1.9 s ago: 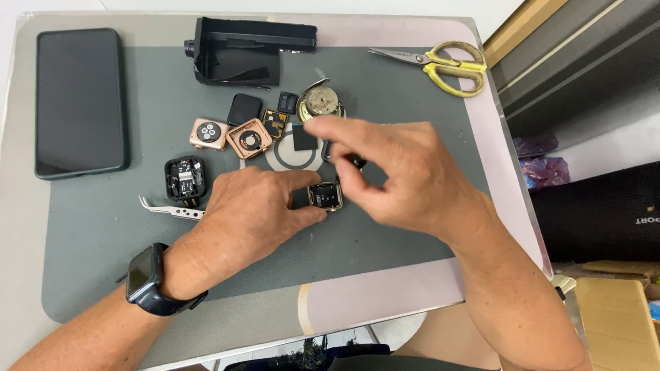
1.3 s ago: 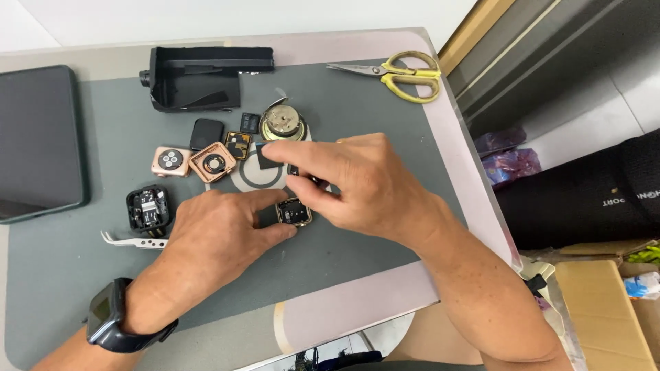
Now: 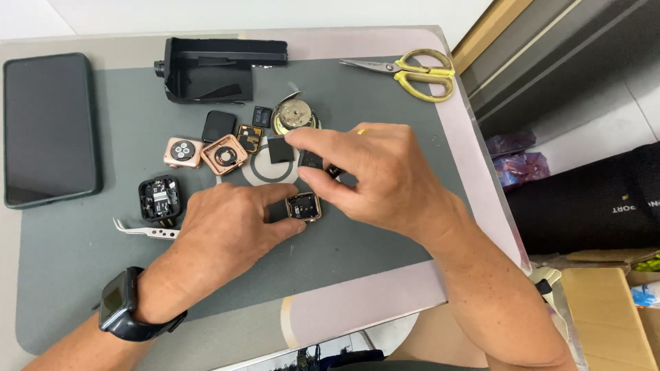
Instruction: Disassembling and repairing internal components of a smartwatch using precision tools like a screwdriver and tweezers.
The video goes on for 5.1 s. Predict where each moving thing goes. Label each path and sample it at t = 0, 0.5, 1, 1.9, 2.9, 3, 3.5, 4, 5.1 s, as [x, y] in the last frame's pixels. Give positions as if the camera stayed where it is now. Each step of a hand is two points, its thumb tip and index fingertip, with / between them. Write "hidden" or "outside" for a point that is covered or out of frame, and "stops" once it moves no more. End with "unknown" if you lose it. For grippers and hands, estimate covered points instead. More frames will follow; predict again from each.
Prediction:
black precision screwdriver: [334, 170] [321, 182] [331, 174] [322, 179] [330, 173] [325, 175] [333, 171] [328, 174] [327, 176]
right hand: [305, 159]/[295, 145] [327, 186]/[276, 162] [307, 167]/[291, 148] [322, 181]/[278, 158] [306, 165]/[290, 145] [315, 174]/[284, 144] [309, 165]/[293, 141] [324, 167]/[286, 144] [324, 177]/[280, 153]

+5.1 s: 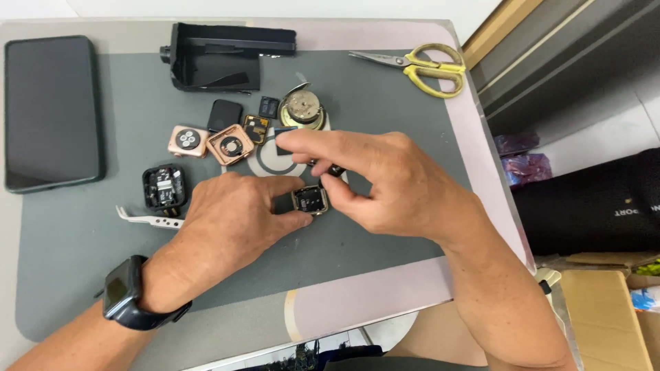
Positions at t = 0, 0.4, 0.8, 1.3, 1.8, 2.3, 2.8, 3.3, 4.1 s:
black precision screwdriver: [335, 170] [341, 163] [344, 160] [335, 168] [341, 162] [339, 164] [336, 168] [336, 163] [350, 162]
right hand: [332, 170]/[289, 144] [319, 160]/[299, 135] [317, 156]/[305, 131] [331, 169]/[288, 138] [323, 156]/[303, 132] [340, 194]/[305, 140] [338, 173]/[292, 144] [336, 171]/[295, 134] [340, 152]/[326, 158]

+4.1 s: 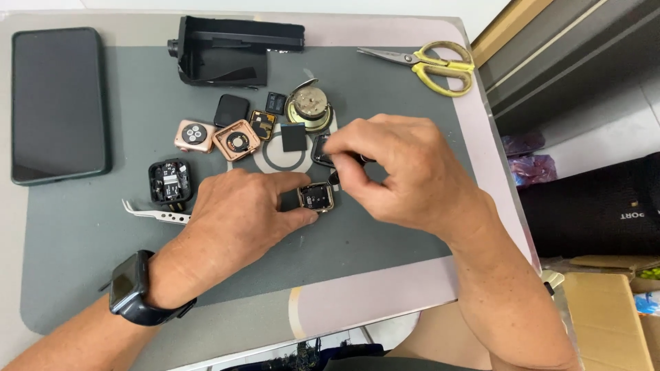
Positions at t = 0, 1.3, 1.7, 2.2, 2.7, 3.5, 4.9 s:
right hand: [348, 150]/[334, 156] [324, 157]/[313, 129] [320, 155]/[317, 131] [328, 150]/[316, 138] [330, 156]/[310, 134] [341, 157]/[310, 136] [325, 162]/[303, 130]

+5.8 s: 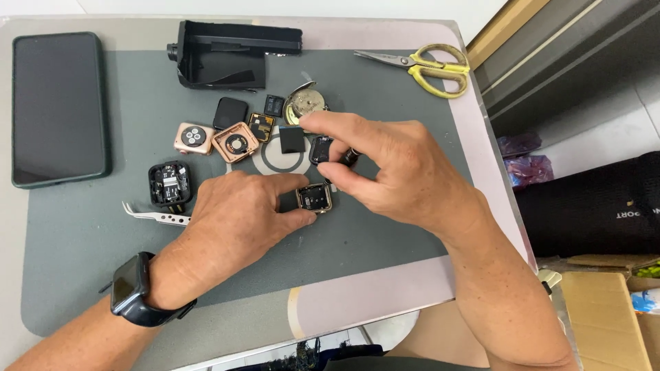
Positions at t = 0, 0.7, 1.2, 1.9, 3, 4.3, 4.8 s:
right hand: [325, 161]/[308, 125] [329, 162]/[306, 125] [329, 164]/[303, 124] [333, 168]/[297, 137] [339, 171]/[298, 134] [331, 174]/[302, 124] [333, 171]/[309, 124]

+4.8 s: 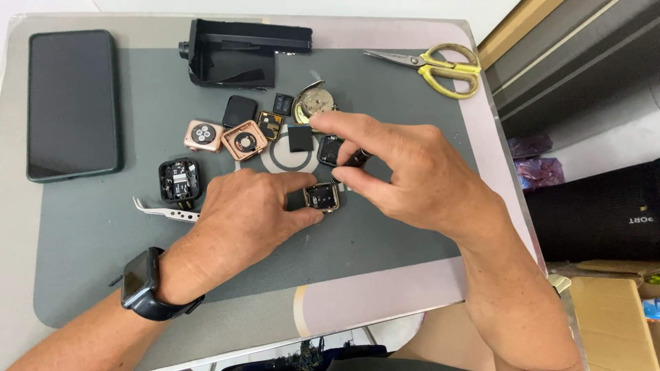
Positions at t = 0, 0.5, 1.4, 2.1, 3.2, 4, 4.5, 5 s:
black precision screwdriver: [358, 158] [371, 156] [360, 160] [362, 154] [382, 84] [370, 88] [376, 84] [366, 116]
left hand: [318, 215]/[312, 182] [319, 214]/[313, 181] [319, 213]/[313, 183] [320, 213]/[313, 182] [319, 216]/[314, 184] [319, 216]/[313, 185] [320, 216]/[314, 184] [314, 178]/[298, 149]
right hand: [341, 171]/[319, 123] [339, 157]/[375, 163] [350, 162]/[333, 145] [337, 166]/[326, 122] [374, 73]/[399, 38] [361, 82]/[380, 48] [369, 75]/[390, 45] [365, 99]/[379, 62]

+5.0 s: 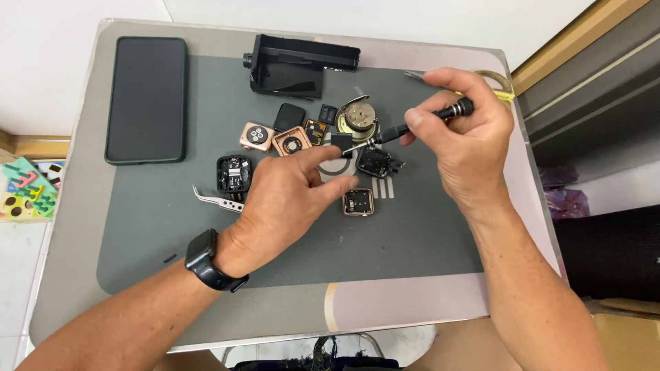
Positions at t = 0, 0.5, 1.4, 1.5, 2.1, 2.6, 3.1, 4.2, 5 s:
black precision screwdriver: [408, 128] [402, 135] [403, 136] [406, 135] [422, 133] [402, 141] [408, 141] [420, 146] [422, 141]
left hand: [353, 180]/[339, 154] [341, 167]/[339, 158] [343, 166]/[344, 167] [339, 163]/[341, 166] [338, 161]/[298, 195] [322, 184]/[320, 197] [328, 182]/[337, 171] [340, 181]/[340, 171] [326, 145]/[310, 189]
right hand: [410, 112]/[426, 80] [400, 121]/[415, 87] [399, 124]/[414, 87] [402, 121]/[419, 84] [426, 115]/[445, 74] [400, 125]/[413, 84] [403, 126]/[420, 83] [400, 134]/[425, 94] [418, 119]/[451, 81]

